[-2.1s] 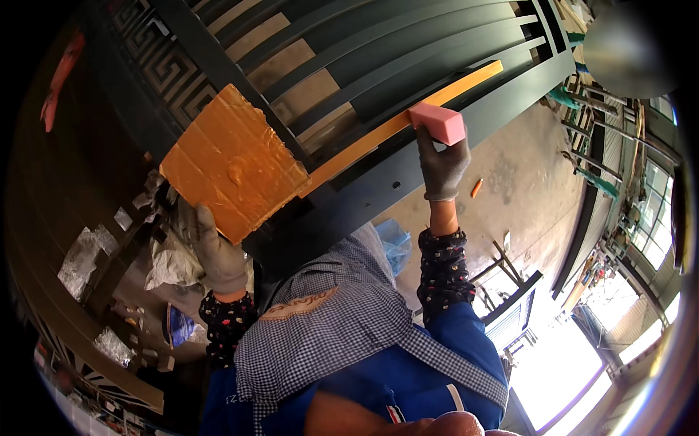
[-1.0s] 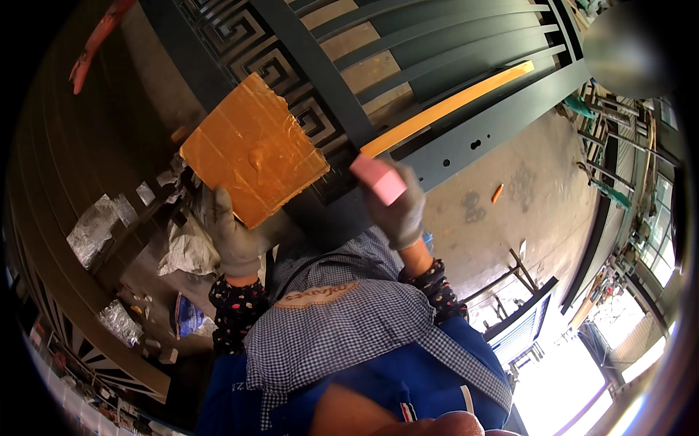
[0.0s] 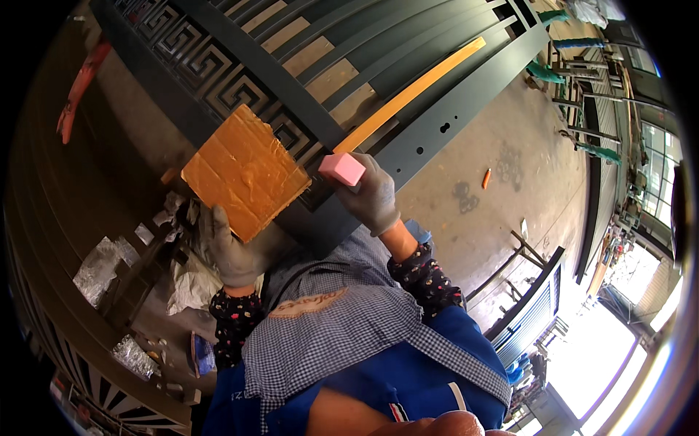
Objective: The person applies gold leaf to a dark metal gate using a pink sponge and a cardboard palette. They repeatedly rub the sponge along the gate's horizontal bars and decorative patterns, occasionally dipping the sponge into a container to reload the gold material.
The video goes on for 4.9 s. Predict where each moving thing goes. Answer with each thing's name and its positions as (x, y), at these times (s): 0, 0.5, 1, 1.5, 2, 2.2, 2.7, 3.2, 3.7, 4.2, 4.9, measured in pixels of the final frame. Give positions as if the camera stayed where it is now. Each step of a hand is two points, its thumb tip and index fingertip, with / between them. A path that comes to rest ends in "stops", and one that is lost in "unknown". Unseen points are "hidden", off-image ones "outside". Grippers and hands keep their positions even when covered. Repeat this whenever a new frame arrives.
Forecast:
pink sponge block: (342, 169) (377, 166) (332, 195) (328, 209) (423, 135) (422, 124) (420, 115) (416, 115) (422, 106) (359, 165) (345, 166)
gold-coated cardboard palette: (245, 173) (251, 171) (289, 173) (296, 173) (279, 165) (265, 164) (262, 159) (257, 159) (253, 163) (250, 169) (239, 180)
left hand: (241, 219)/(217, 196) (243, 208)/(230, 189) (260, 199)/(272, 188) (267, 203)/(270, 188) (251, 201)/(255, 185) (237, 201)/(240, 183) (232, 194)/(239, 178) (227, 193)/(234, 177) (224, 196)/(232, 182) (222, 204)/(230, 187) (215, 217)/(224, 199)
right hand: (334, 175)/(345, 155) (361, 178)/(371, 157) (323, 200)/(326, 180) (327, 217)/(326, 190) (405, 147)/(416, 131) (406, 130)/(419, 118) (403, 121)/(417, 108) (399, 122)/(413, 109) (406, 114)/(418, 104) (348, 170)/(358, 151) (336, 174)/(344, 154)

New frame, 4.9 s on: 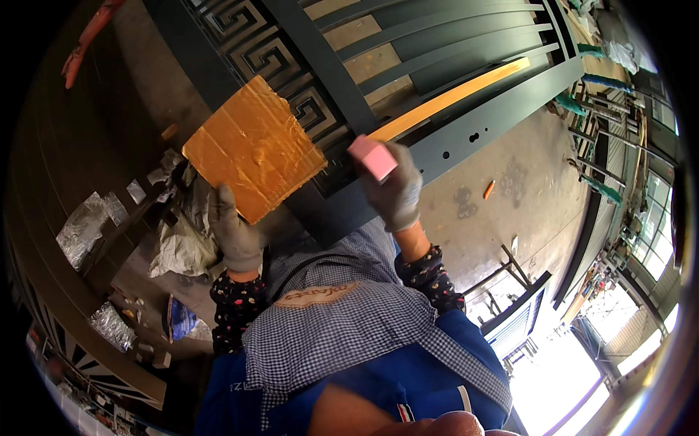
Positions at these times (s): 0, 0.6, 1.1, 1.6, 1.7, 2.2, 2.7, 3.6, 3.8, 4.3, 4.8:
pink sponge block: (372, 157) (378, 152) (460, 107) (355, 180) (391, 167) (465, 118) (519, 56) (445, 55) (431, 60) (454, 56) (424, 70)
gold-coated cardboard palette: (253, 150) (244, 155) (242, 160) (238, 160) (237, 160) (274, 189) (362, 204) (506, 202) (516, 194) (514, 191) (510, 189)
left hand: (221, 188)/(232, 169) (222, 199)/(224, 178) (209, 200)/(218, 178) (212, 203)/(211, 181) (217, 205)/(210, 185) (274, 234)/(265, 215) (378, 258)/(362, 236) (529, 223)/(515, 212) (540, 209)/(525, 203) (537, 210)/(523, 202) (532, 212)/(518, 201)
right hand: (362, 163)/(375, 143) (366, 161)/(378, 141) (443, 111)/(457, 106) (350, 192)/(357, 166) (375, 184)/(382, 159) (458, 132)/(460, 105) (517, 65)/(510, 48) (453, 60)/(437, 63) (442, 64)/(426, 68) (462, 57)/(451, 64) (438, 73)/(420, 76)

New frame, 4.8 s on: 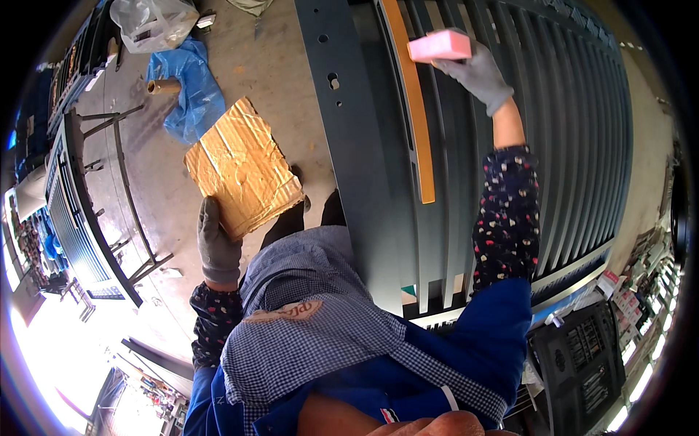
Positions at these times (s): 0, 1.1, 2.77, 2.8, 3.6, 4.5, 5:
pink sponge block: (440, 47) (420, 67) (309, 214) (292, 215) (232, 231) (414, 74) (407, 59)
gold-coated cardboard palette: (244, 168) (244, 158) (249, 180) (247, 181) (234, 194) (255, 179) (260, 179)
left hand: (204, 200)/(224, 186) (203, 188)/(223, 175) (216, 201)/(232, 186) (216, 203)/(231, 188) (211, 219)/(223, 203) (222, 204)/(233, 191) (235, 210)/(233, 192)
right hand: (434, 64)/(432, 43) (417, 80)/(412, 59) (300, 228)/(301, 200) (288, 228)/(287, 202) (237, 234)/(220, 217) (407, 84)/(406, 64) (404, 74)/(400, 55)

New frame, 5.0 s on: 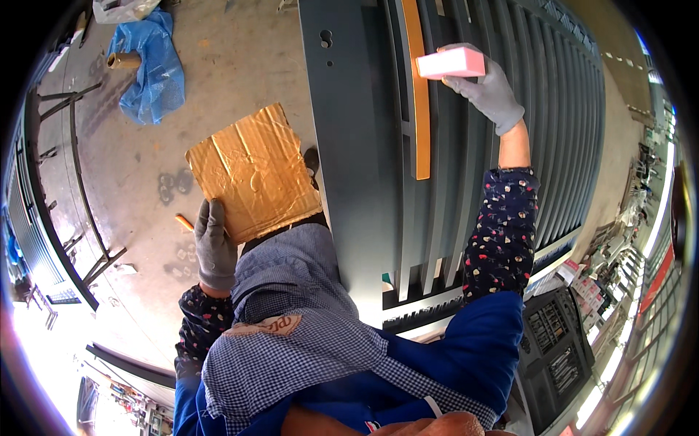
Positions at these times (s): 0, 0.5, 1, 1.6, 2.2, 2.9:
pink sponge block: (451, 63) (454, 68) (453, 111) (445, 72) (458, 138) (450, 171)
left hand: (222, 212)/(220, 190) (212, 203)/(226, 189) (212, 201)/(229, 187) (211, 201)/(227, 187) (214, 203)/(229, 189) (217, 205)/(230, 191)
right hand: (444, 78)/(443, 57) (446, 83)/(446, 61) (447, 120)/(444, 97) (436, 85)/(436, 63) (449, 148)/(449, 126) (440, 174)/(442, 154)

